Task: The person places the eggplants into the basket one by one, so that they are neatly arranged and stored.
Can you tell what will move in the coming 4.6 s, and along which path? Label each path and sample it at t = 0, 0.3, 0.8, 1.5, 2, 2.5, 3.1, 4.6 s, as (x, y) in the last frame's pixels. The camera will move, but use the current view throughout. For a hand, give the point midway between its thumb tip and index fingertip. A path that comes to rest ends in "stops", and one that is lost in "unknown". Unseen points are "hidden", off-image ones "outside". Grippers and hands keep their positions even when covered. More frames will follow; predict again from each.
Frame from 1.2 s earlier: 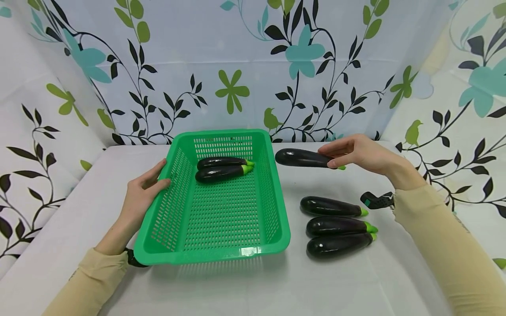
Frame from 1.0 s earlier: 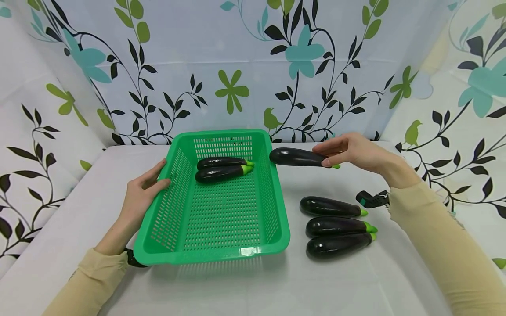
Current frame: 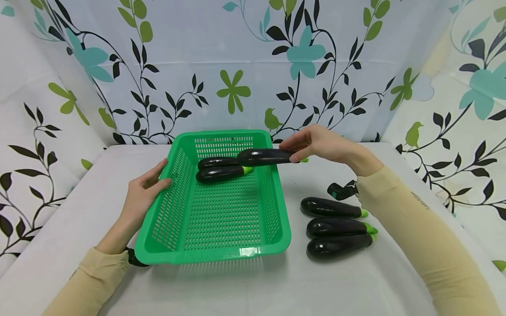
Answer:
dark purple eggplant: (270, 157) (256, 155) (225, 150) (212, 160) (212, 172) (215, 184) (216, 188) (216, 188)
right hand: (281, 154) (269, 150) (238, 144) (220, 154) (217, 165) (222, 177) (224, 181) (242, 150)

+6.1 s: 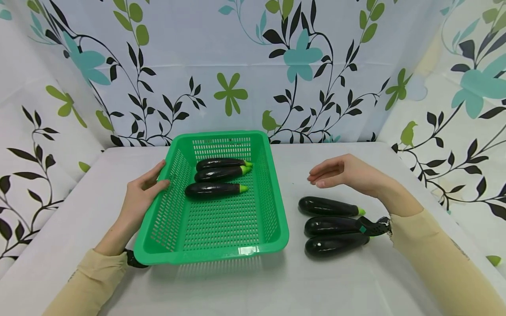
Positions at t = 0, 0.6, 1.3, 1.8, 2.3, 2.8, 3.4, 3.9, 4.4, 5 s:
dark purple eggplant: (330, 207) (330, 207) (330, 207) (329, 206) (329, 207) (331, 204) (331, 198) (326, 187) (304, 173) (260, 170)
right hand: (310, 180) (330, 192) (332, 199) (331, 203) (330, 204) (330, 200) (330, 195) (327, 182) (308, 170) (263, 164)

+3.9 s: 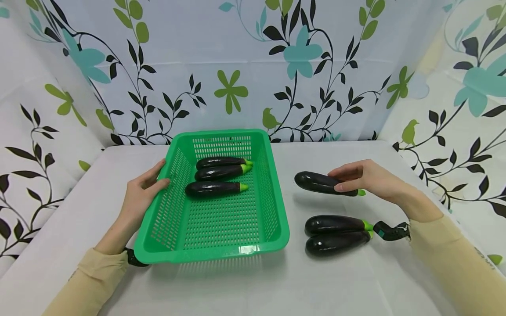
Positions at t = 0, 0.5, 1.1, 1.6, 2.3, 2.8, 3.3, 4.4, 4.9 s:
dark purple eggplant: (327, 185) (307, 172) (264, 167) (230, 161) (209, 168) (208, 184) (210, 191) (216, 199) (216, 199)
right hand: (328, 181) (309, 168) (264, 163) (232, 156) (208, 164) (205, 179) (207, 189) (213, 196) (213, 192)

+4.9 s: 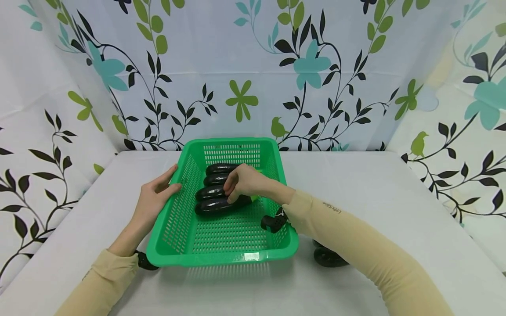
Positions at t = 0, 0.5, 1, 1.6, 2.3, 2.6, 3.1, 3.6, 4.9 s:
dark purple eggplant: (317, 243) (317, 243) (317, 243) (317, 243) (317, 243) (317, 243) (317, 243) (346, 232) (344, 228)
right hand: (223, 197) (218, 176) (247, 157) (298, 181) (336, 211) (340, 216) (340, 220) stops

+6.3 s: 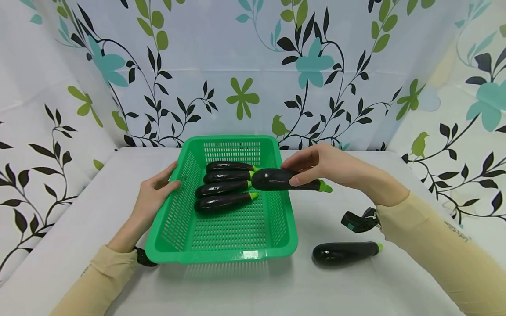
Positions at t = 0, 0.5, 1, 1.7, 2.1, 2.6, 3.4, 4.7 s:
dark purple eggplant: (289, 181) (237, 172) (218, 179) (217, 199) (216, 205) (216, 215) (223, 224) (224, 221)
right hand: (283, 175) (231, 165) (209, 172) (207, 193) (206, 200) (207, 212) (217, 222) (229, 187)

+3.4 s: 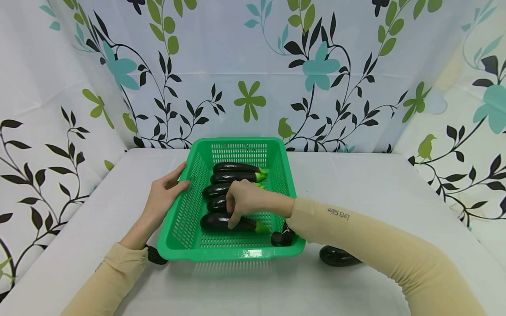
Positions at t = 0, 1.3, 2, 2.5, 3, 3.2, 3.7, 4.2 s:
dark purple eggplant: (339, 256) (339, 256) (339, 256) (339, 256) (339, 256) (339, 256) (339, 256) (354, 244)
right hand: (226, 221) (239, 187) (295, 183) (321, 201) (340, 226) (345, 231) (348, 239) (348, 244)

